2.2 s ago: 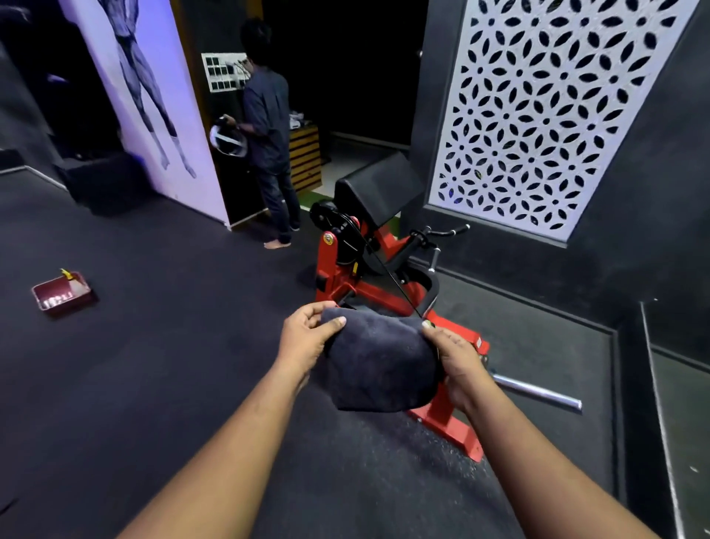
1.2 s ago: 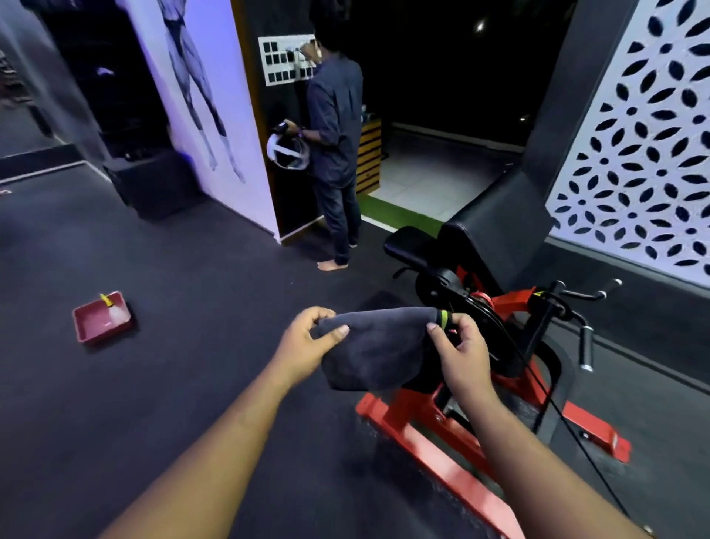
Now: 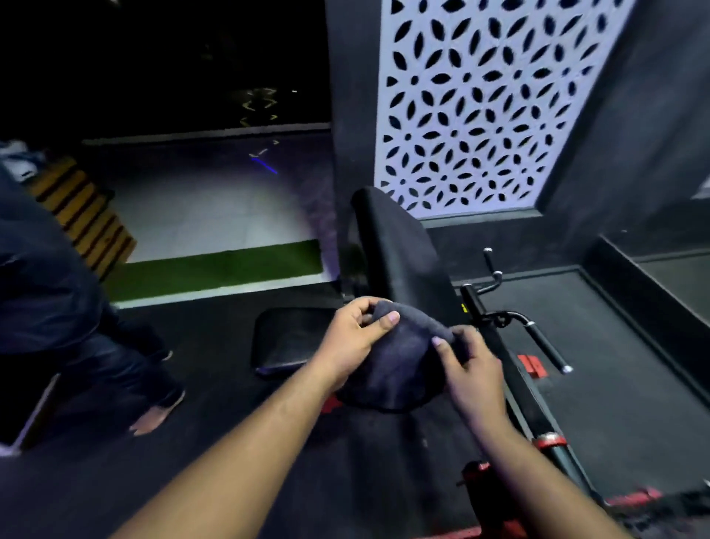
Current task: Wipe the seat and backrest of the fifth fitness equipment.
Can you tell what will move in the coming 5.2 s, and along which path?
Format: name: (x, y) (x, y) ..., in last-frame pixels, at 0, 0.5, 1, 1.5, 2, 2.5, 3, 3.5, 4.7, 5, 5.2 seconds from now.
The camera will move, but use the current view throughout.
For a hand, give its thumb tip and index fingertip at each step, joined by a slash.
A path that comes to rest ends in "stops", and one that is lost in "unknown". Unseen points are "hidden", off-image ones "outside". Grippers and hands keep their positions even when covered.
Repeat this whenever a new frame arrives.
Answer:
grey and green cleaning cloth: (397, 358) (403, 282) (405, 238) (404, 219) (398, 209) (410, 216) (410, 219) (417, 237) (407, 218) (408, 238) (409, 234)
left hand: (395, 317)/(393, 313) (372, 273)/(366, 270) (380, 206)/(366, 207) (394, 192)/(370, 190) (397, 195)/(374, 191) (398, 197)/(374, 192) (398, 195)/(375, 191) (399, 198)/(376, 191) (395, 195)/(373, 192) (391, 191)/(373, 192) (389, 191)/(372, 191)
right hand: (437, 342)/(446, 341) (381, 284)/(413, 267) (384, 224)/(389, 209) (389, 208)/(399, 203) (388, 203)/(399, 192) (403, 206)/(403, 203) (394, 217)/(403, 205) (411, 228)/(416, 219) (394, 203)/(404, 204) (403, 238)/(411, 230) (395, 222)/(407, 215)

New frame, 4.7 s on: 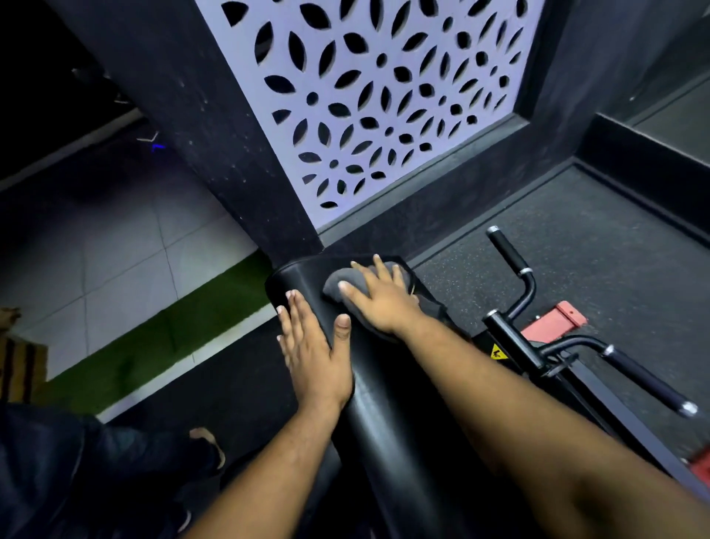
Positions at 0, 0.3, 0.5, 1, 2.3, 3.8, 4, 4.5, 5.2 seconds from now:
grey and green cleaning cloth: (375, 295) (402, 388) (395, 349) (465, 449) (439, 339) (541, 483) (519, 453) (423, 328) outside
left hand: (340, 318)/(294, 292) (330, 320)/(293, 292) (324, 324)/(290, 293) (413, 452)/(349, 383) (479, 456)/(430, 368) outside/(472, 456) (423, 446)/(396, 363) (405, 416)/(383, 344) (379, 525)/(383, 405)
right hand: (341, 285)/(356, 260) (396, 404)/(398, 354) (361, 338)/(373, 300) (430, 456)/(436, 394) (438, 344)/(440, 315) (545, 496)/(546, 452) (525, 460)/(522, 420) (425, 323)/(426, 303) outside

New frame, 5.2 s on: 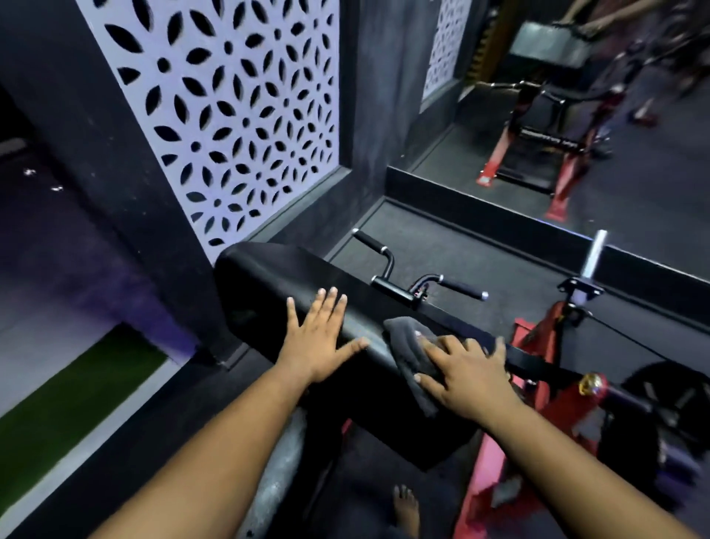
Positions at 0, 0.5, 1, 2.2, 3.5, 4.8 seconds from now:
grey and green cleaning cloth: (419, 361) (387, 337) (340, 320) (261, 319) (359, 371) (382, 426)
left hand: (367, 338)/(342, 294) (305, 329)/(303, 283) (256, 299)/(291, 262) (245, 292)/(291, 281) (260, 311)/(315, 304) (352, 380)/(408, 373)
right hand: (415, 376)/(417, 335) (357, 364)/(365, 312) (295, 315)/(328, 280) (249, 294)/(268, 329) (349, 364)/(372, 389) (367, 403)/(387, 432)

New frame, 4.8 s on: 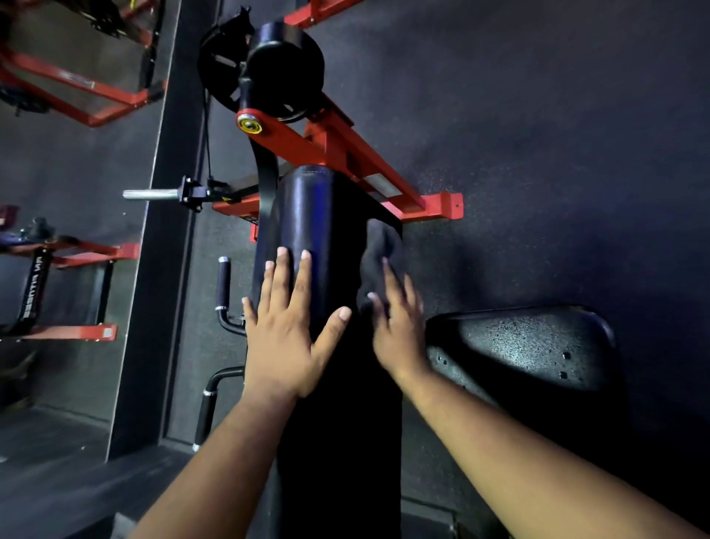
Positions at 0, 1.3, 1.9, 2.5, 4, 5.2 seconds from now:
grey and green cleaning cloth: (382, 267) (363, 245) (290, 356) (369, 519) outside outside
left hand: (343, 308)/(303, 253) (311, 435)/(272, 368) outside outside outside outside
right hand: (368, 293)/(384, 260) (353, 256)/(367, 222) (265, 386)/(255, 347) outside/(370, 508) outside outside

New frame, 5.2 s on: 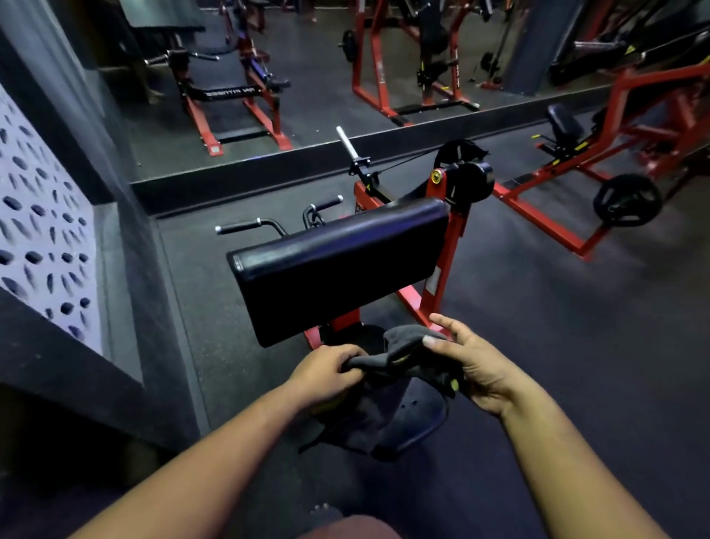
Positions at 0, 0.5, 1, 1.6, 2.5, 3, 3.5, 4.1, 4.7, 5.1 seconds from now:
grey and green cleaning cloth: (390, 372) (405, 395) (447, 411) (449, 434) (418, 399) (423, 399) (411, 383) (415, 376) (386, 351) (360, 357)
left hand: (359, 370)/(367, 363) (387, 360)/(396, 340) (439, 413)/(423, 407) (452, 471)/(405, 425) (380, 393)/(364, 379) (378, 394)/(363, 380) (381, 399)/(361, 380) (381, 399)/(360, 381) (382, 399)/(358, 382) (382, 399)/(351, 383)
right hand: (424, 344)/(424, 318) (422, 324)/(418, 338) (458, 403)/(457, 422) (462, 410)/(472, 415) (403, 384)/(402, 360) (412, 415)/(406, 379) (399, 390)/(392, 358) (401, 380)/(392, 348) (377, 360)/(363, 333) (344, 370)/(326, 346)

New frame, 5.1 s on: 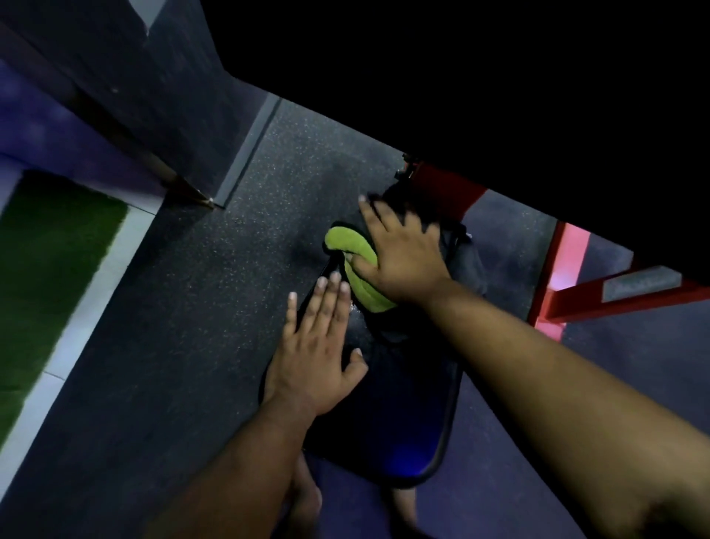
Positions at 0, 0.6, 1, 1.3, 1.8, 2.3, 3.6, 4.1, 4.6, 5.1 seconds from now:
grey and green cleaning cloth: (394, 267) (400, 294) (381, 276) (348, 382) (412, 446) (406, 438) (391, 285) (380, 265) (389, 273) (335, 367)
left hand: (354, 352)/(337, 284) (345, 342)/(308, 283) (328, 388)/(269, 358) (289, 432)/(228, 404) (297, 459)/(250, 407) (345, 435)/(309, 379) (360, 376)/(321, 327) (359, 377)/(322, 327) (353, 377)/(311, 330) (271, 395)/(239, 347)
right hand: (350, 257)/(365, 198) (359, 304)/(360, 241) (336, 274)/(342, 218) (314, 418)/(278, 356) (412, 490)/(362, 438) (389, 471)/(361, 407) (361, 266)/(361, 213) (344, 250)/(351, 197) (355, 252)/(378, 200) (281, 370)/(292, 302)

